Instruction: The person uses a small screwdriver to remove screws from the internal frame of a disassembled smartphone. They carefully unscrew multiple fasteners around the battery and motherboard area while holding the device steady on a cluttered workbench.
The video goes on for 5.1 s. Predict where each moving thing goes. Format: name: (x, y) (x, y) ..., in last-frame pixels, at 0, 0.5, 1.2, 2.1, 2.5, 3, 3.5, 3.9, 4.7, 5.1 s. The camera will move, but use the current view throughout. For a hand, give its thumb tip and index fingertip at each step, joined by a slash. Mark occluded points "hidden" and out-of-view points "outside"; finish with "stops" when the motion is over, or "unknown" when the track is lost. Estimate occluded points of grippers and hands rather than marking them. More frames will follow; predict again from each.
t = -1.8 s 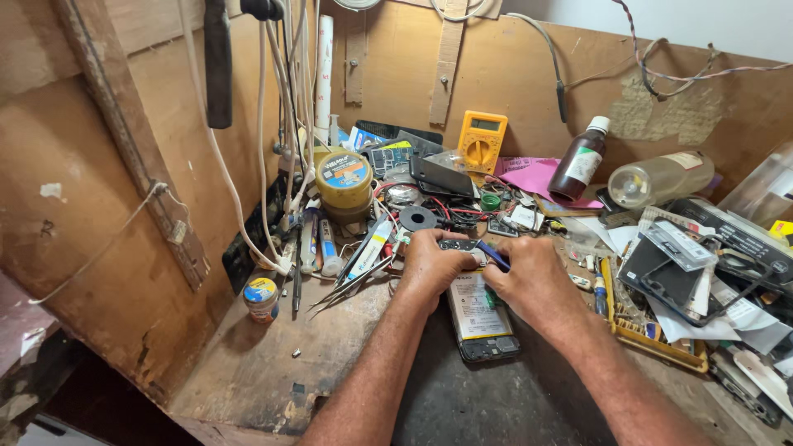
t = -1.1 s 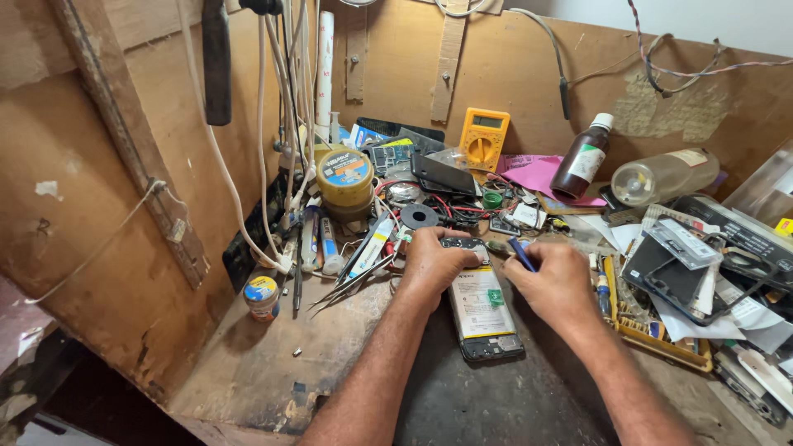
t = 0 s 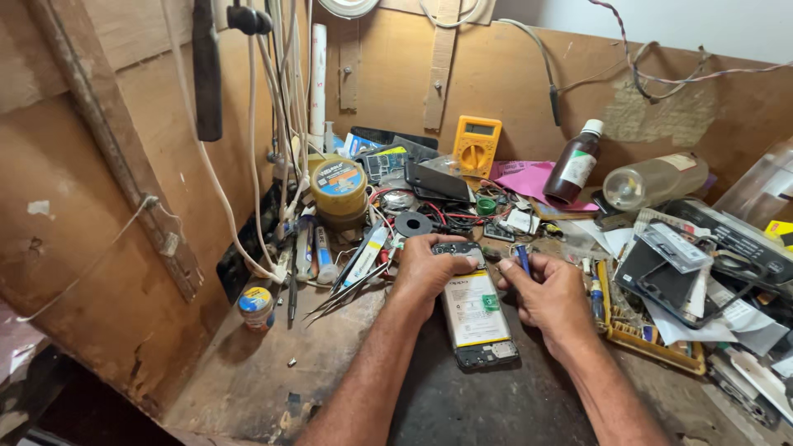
opened smartphone with exposed battery: (475, 306) (449, 252) (494, 219) (466, 224) (434, 296) (450, 300) (455, 302) stops
small blue screwdriver: (524, 263) (534, 256) (548, 256) (544, 254) (519, 260) (509, 258) (502, 256) (530, 264) (530, 285) (530, 283)
left hand: (474, 264)/(466, 244) (466, 214)/(475, 189) (494, 230)/(491, 209) (447, 233)/(455, 226) (457, 262)/(448, 227) (455, 265)/(439, 240) (460, 264)/(443, 241) (460, 264)/(444, 239) (460, 264)/(443, 237) (467, 260)/(445, 235)
right hand: (503, 262)/(500, 276) (515, 239)/(505, 264) (529, 240)/(519, 258) (527, 240)/(519, 261) (497, 255)/(499, 258) (491, 260)/(496, 259) (482, 264)/(494, 261) (509, 272)/(521, 278) (508, 297)/(518, 291) (511, 287)/(523, 286)

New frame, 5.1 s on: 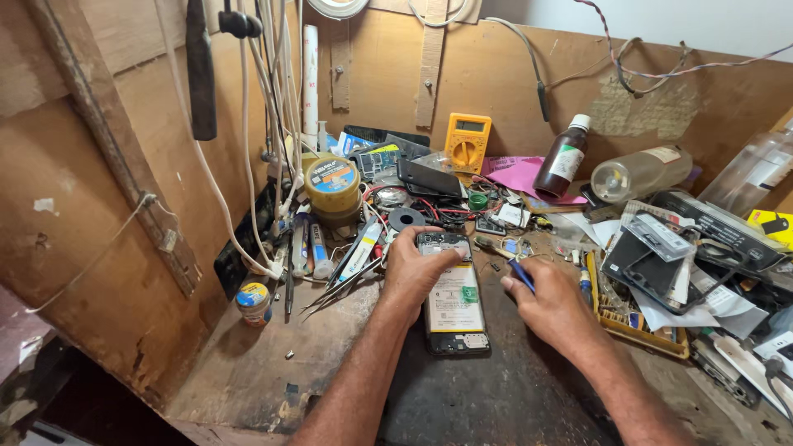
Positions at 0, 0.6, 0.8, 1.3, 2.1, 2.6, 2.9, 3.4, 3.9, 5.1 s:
small blue screwdriver: (523, 276) (501, 251) (501, 252) (501, 255) (507, 258) (506, 259) (511, 257) (550, 244) (532, 237) (519, 247)
right hand: (504, 280)/(516, 279) (479, 254)/(477, 259) (479, 256)/(477, 261) (479, 258)/(475, 261) (481, 259)/(479, 261) (478, 259)/(481, 263) (488, 251)/(484, 253) (568, 220)/(547, 219) (528, 234)/(552, 215) (518, 247)/(534, 227)

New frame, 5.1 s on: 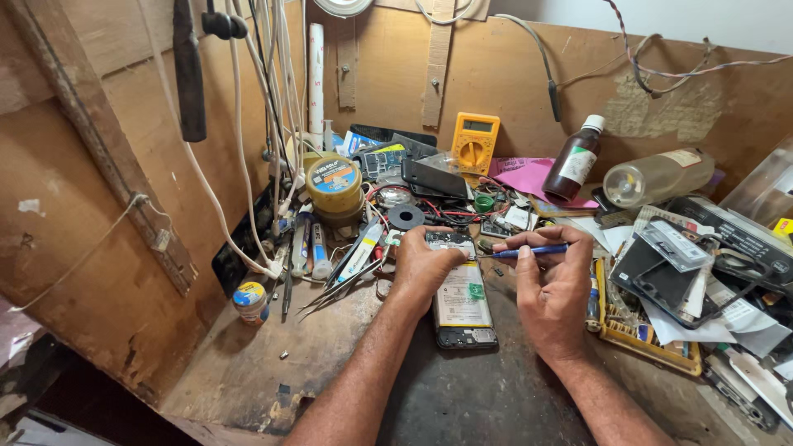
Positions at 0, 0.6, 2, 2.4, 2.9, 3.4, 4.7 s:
small blue screwdriver: (525, 251) (524, 252) (511, 237) (510, 235) (511, 230) stops
right hand: (524, 252)/(541, 231) (522, 251)/(539, 233) (503, 234)/(517, 217) (495, 227)/(516, 221) (496, 229)/(518, 217) (493, 229)/(517, 212) (494, 228)/(515, 210)

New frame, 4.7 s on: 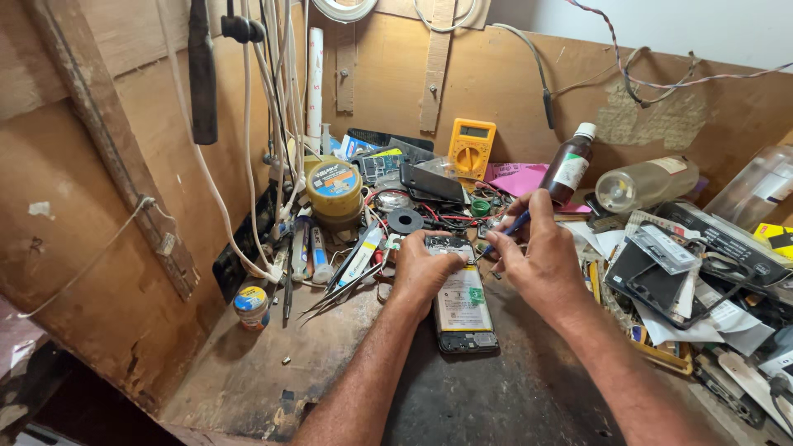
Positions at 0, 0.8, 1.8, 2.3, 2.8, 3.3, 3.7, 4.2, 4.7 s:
small blue screwdriver: (508, 232) (512, 235) (536, 239) (513, 253) (502, 255) (523, 257) (513, 259) (500, 257) (489, 251)
right hand: (491, 232)/(511, 214) (499, 235)/(516, 212) (520, 232)/(548, 221) (490, 256)/(497, 256) (483, 261)/(493, 258) (501, 255)/(505, 260) (493, 256)/(500, 257) (483, 264)/(493, 260) (490, 267)/(497, 259)

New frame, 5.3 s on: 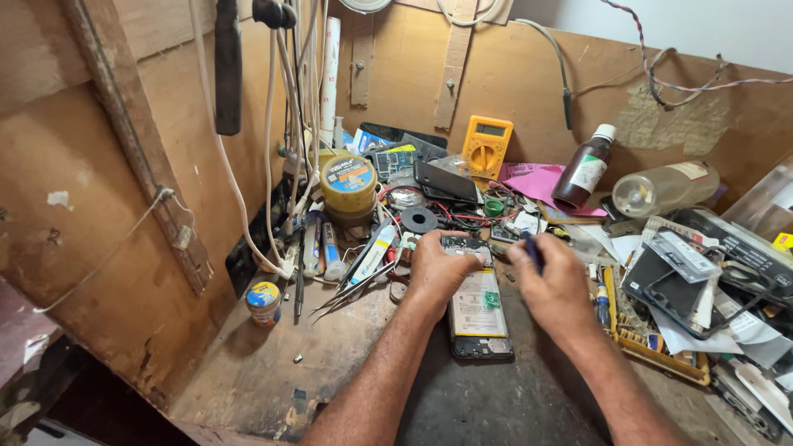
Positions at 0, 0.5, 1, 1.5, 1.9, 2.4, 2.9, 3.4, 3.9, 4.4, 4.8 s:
small blue screwdriver: (534, 254) (555, 255) (530, 264) (528, 268) (528, 266) (529, 265) (529, 264) (528, 258) (525, 247) (521, 241) (523, 238)
right hand: (513, 249)/(522, 254) (537, 249)/(540, 244) (524, 261)/(542, 245) (519, 265)/(535, 251) (518, 263)/(535, 251) (520, 261)/(538, 250) (522, 257)/(538, 247) (520, 253)/(537, 243) (511, 241)/(532, 238) (508, 242)/(532, 232) (507, 240)/(532, 225)

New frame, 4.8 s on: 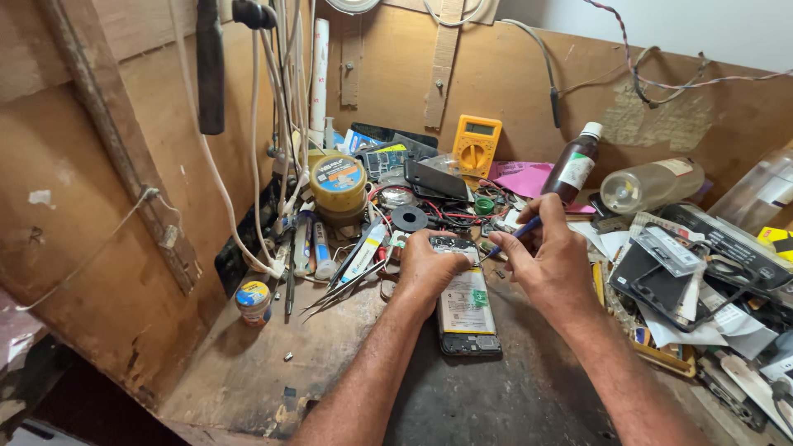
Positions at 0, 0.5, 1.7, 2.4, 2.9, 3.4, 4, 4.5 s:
small blue screwdriver: (513, 235) (514, 234) (522, 276) (519, 273) (520, 277) (533, 283) (521, 283) (529, 278)
left hand: (469, 261)/(456, 240) (472, 261)/(457, 239) (464, 263)/(455, 239) (458, 260)/(451, 236) (461, 262)/(460, 245) (450, 250)/(459, 248) (460, 262)/(465, 252) (461, 255)/(469, 248)
right hand: (497, 238)/(522, 223) (497, 238)/(522, 222) (500, 282)/(506, 275) (500, 271)/(513, 268) (506, 285)/(520, 278) (514, 287)/(523, 278) (506, 290)/(518, 285) (514, 280)/(529, 277)

